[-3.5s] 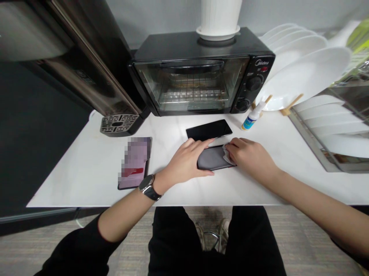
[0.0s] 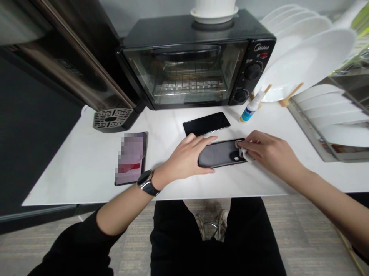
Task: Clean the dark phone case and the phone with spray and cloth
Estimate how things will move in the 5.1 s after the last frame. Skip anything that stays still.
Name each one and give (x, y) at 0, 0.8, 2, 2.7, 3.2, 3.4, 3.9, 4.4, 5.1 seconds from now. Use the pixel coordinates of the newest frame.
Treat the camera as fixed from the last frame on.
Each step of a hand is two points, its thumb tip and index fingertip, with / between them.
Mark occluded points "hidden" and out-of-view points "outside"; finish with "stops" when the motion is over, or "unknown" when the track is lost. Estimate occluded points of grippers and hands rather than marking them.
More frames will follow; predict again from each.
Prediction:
small grey cleaning cloth: (243, 151) (241, 156) (237, 154) (239, 157) (201, 162) (213, 169) (222, 154) (219, 168) (204, 162)
right hand: (247, 148)/(237, 146) (248, 156)/(232, 156) (240, 150)/(231, 147) (245, 154)/(231, 155) (205, 161)/(201, 162) (219, 166)/(209, 166) (226, 152)/(221, 152) (228, 164)/(215, 168) (207, 162)/(200, 161)

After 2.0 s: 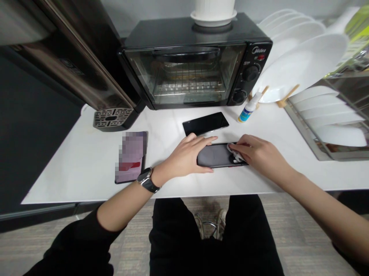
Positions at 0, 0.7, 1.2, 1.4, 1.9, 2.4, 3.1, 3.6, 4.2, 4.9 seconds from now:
small grey cleaning cloth: (235, 153) (238, 156) (200, 161) (212, 167) (221, 153) (218, 167) (204, 161) (237, 151) (230, 163) (208, 169)
right hand: (238, 149)/(230, 146) (244, 153)/(230, 154) (204, 160)/(201, 160) (218, 164)/(209, 165) (225, 151)/(220, 151) (227, 163)/(214, 167) (206, 161)/(199, 160) (246, 151)/(234, 146) (238, 161)/(224, 163) (214, 166)/(204, 169)

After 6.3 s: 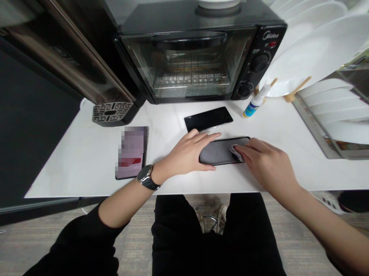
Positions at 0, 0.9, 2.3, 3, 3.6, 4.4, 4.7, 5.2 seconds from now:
small grey cleaning cloth: (236, 152) (231, 150) (245, 150) (234, 158) (208, 161) (206, 160) (247, 153) (206, 160)
dark phone case: (225, 151) (223, 152) (226, 151) (226, 154) (234, 150) (234, 150) (228, 152) (234, 150)
right hand: (243, 152)/(238, 149) (234, 146)/(234, 149) (251, 146)/(252, 150) (240, 154)/(241, 158) (213, 158)/(215, 162) (210, 157)/(213, 162) (251, 150)/(250, 153) (212, 158)/(215, 164)

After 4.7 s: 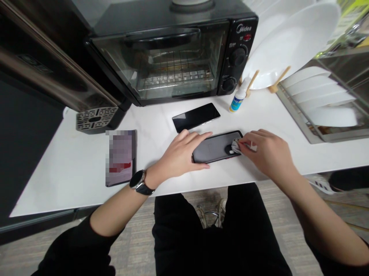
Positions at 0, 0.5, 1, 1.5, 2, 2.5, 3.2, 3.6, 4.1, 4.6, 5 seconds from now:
small grey cleaning cloth: (236, 146) (197, 158) (215, 143) (231, 150) (193, 157) (230, 140) (232, 145) (192, 157) (226, 141) (224, 153) (216, 142)
right hand: (239, 144)/(239, 146) (202, 155)/(205, 160) (219, 138)/(218, 142) (231, 148)/(231, 151) (196, 150)/(197, 154) (235, 136)/(236, 139) (237, 141)/(237, 141) (195, 152)/(196, 153) (231, 136)/(232, 139) (226, 151)/(227, 154) (219, 139)/(219, 142)

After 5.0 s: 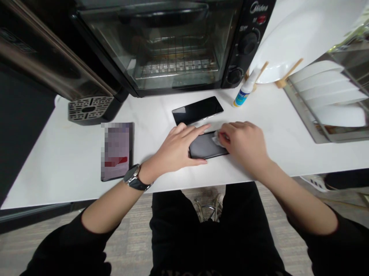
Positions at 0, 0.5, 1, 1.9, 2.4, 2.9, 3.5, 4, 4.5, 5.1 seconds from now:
small grey cleaning cloth: (217, 139) (232, 143) (204, 154) (238, 142) (194, 152) (208, 143) (224, 137) (220, 148) (190, 150) (193, 149)
dark phone case: (211, 145) (215, 144) (220, 141) (217, 143) (223, 139) (214, 144) (213, 144) (216, 141) (220, 139) (225, 138)
right hand: (220, 136)/(221, 138) (239, 138)/(239, 141) (209, 152)/(212, 156) (240, 140)/(241, 142) (200, 150)/(202, 153) (212, 137)/(213, 140) (232, 131)/(232, 134) (225, 143)/(226, 146) (199, 146)/(201, 151) (203, 139)/(202, 142)

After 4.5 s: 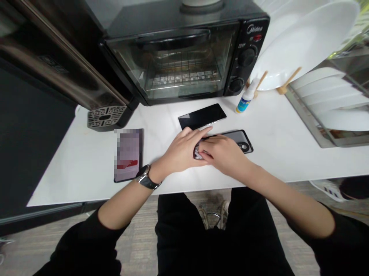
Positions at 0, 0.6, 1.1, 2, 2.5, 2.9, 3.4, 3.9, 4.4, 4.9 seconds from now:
small grey cleaning cloth: (197, 153) (200, 152) (233, 141) (201, 153) (234, 142) (217, 157) (224, 146) (241, 144) (207, 154) (219, 141)
dark phone case: (226, 143) (231, 142) (222, 146) (231, 142) (222, 147) (226, 146) (220, 149) (223, 144) (227, 141) (218, 146)
right hand: (206, 149)/(207, 154) (209, 143)/(208, 146) (236, 136)/(237, 139) (205, 153)/(204, 151) (236, 137)/(236, 138) (220, 157)/(219, 160) (222, 141)/(221, 141) (243, 142)/(241, 143) (209, 156)/(211, 158) (220, 140)/(220, 141)

